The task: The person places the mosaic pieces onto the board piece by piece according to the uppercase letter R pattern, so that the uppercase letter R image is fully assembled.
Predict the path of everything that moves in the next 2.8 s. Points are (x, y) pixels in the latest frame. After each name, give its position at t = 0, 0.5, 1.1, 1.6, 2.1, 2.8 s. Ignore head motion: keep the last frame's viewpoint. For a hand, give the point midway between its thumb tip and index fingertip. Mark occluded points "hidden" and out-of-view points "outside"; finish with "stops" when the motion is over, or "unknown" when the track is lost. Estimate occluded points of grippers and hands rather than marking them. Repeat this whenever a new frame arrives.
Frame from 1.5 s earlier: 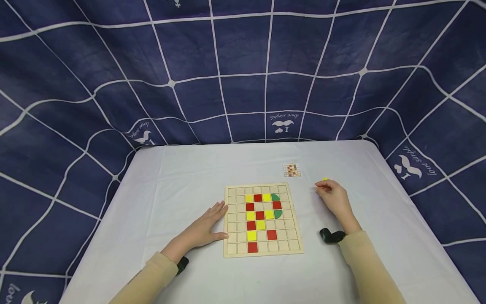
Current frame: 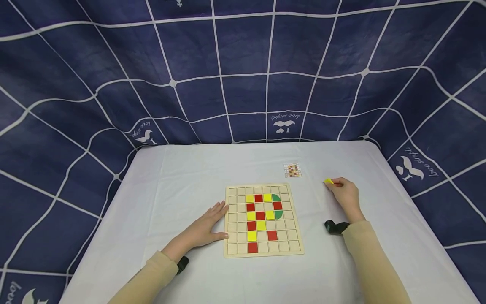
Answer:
yellow square mosaic tile: (329, 182) (312, 190) (288, 228) (285, 242) (284, 246) hidden
right hand: (329, 185) (313, 191) (288, 230) (284, 244) (283, 247) unknown

